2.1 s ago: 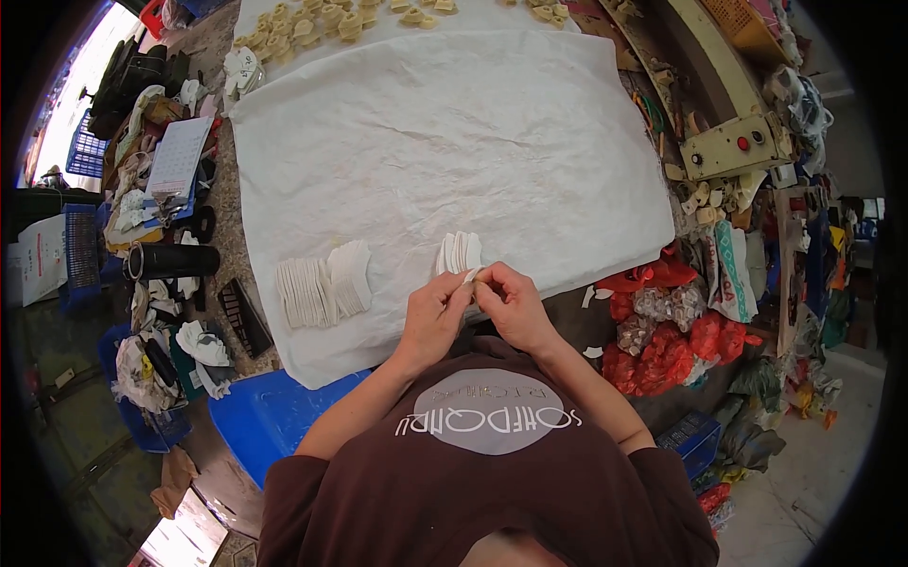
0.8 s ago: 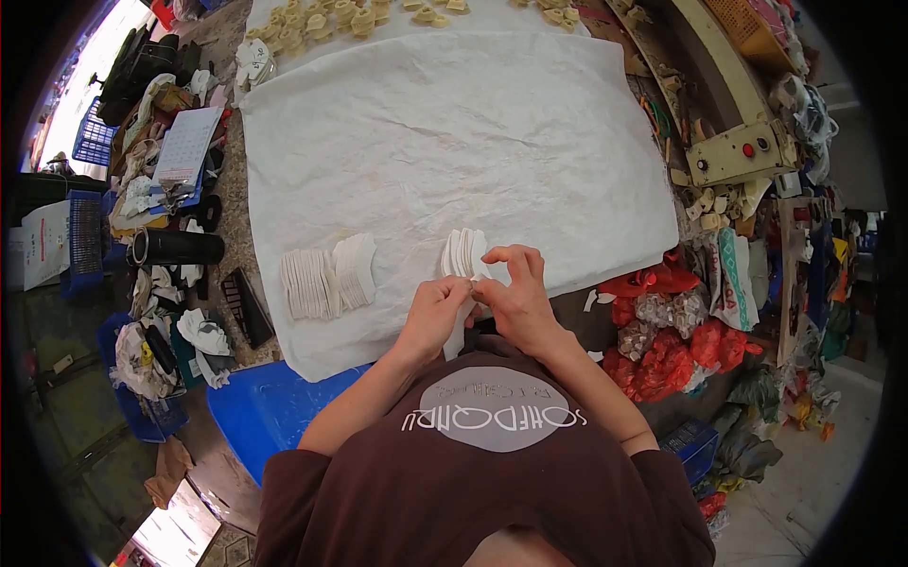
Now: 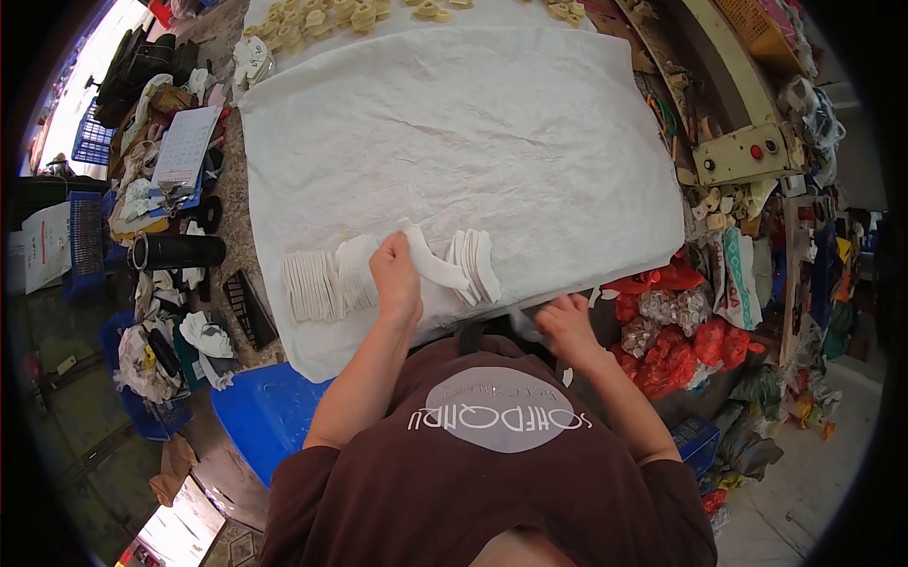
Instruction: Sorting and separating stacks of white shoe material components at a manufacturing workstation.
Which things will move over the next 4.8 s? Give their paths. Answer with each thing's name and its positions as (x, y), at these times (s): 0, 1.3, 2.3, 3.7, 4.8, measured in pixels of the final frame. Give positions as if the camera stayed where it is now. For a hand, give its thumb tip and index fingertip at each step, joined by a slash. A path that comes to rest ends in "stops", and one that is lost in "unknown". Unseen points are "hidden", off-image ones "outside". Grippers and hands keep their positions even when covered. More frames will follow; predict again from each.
curved white shoe piece: (434, 266) (367, 253) (396, 280) stops
curved white shoe piece: hidden hidden (451, 282) (462, 318) (480, 298)
left hand: (405, 237)/(417, 251) (370, 268)/(368, 244) (444, 292)/(448, 250) (460, 270)/(481, 283) (474, 249)/(494, 265)
right hand: (551, 337)/(543, 331) (526, 271)/(528, 265) (456, 280)/(454, 277) (474, 302)/(473, 298) (486, 292)/(489, 260)

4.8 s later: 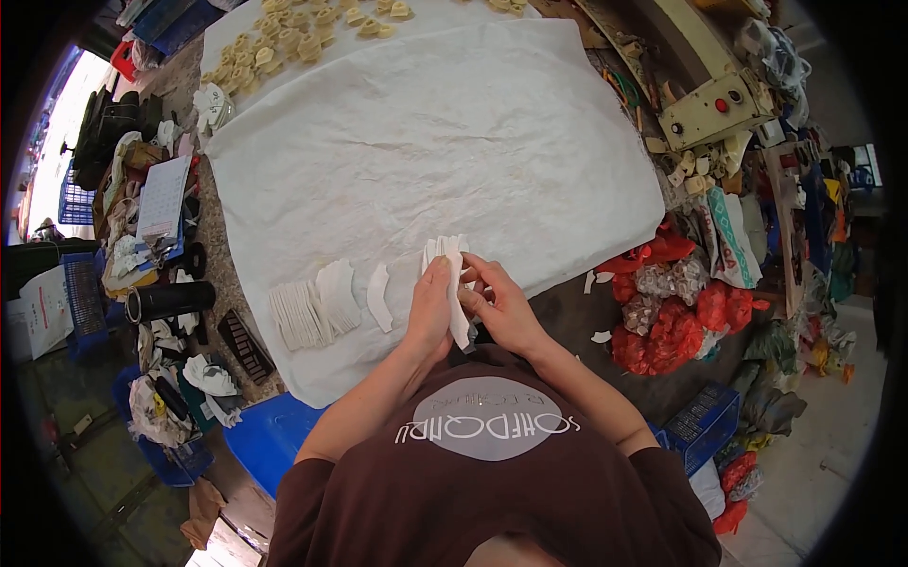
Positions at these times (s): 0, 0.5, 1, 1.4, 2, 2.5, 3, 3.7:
curved white shoe piece: (455, 303) (449, 300) (466, 290) (384, 275) hidden hidden hidden hidden
curved white shoe piece: hidden hidden hidden hidden hidden (443, 297) (485, 304) (435, 279)
translucent backing film strip: hidden hidden hidden hidden (426, 301) (525, 307) hidden hidden
left hand: (441, 256)/(464, 268) (436, 261)/(450, 264) (446, 259)/(452, 258) (385, 299)/(372, 277) (422, 296)/(421, 296) (445, 314)/(450, 301) (467, 309)/(482, 294) (429, 290)/(425, 255)
right hand: (459, 296)/(458, 264) (518, 315)/(519, 314) (477, 301)/(481, 293) (482, 278)/(486, 272) (452, 284)/(451, 267) (529, 276)/(532, 282) (507, 288)/(498, 287) (448, 284)/(448, 281)

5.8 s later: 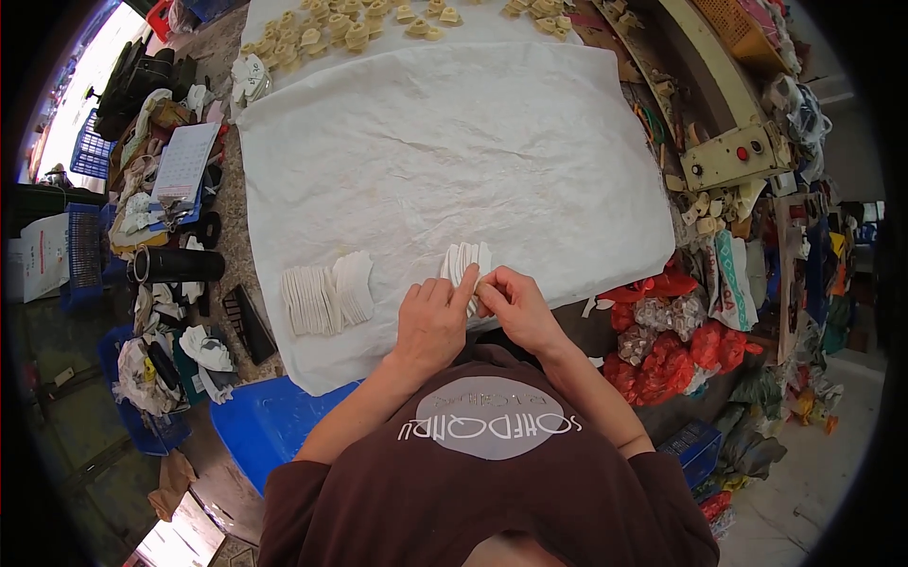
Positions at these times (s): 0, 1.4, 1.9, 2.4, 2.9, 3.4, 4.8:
curved white shoe piece: (475, 293) (457, 324) (449, 334) (396, 273) (477, 282) (361, 265) hidden
left hand: (461, 306)/(474, 269) (462, 302)/(472, 308) (445, 297)/(460, 306) (368, 251)/(389, 250) (468, 261)/(471, 271) (364, 280)/(356, 257) (392, 290)/(394, 283)
right hand: (479, 288)/(478, 297) (472, 315)/(475, 313) (467, 321)/(466, 317) (559, 356)/(560, 346) (496, 294)/(497, 288) (506, 280)/(509, 274) (614, 338)/(619, 321)

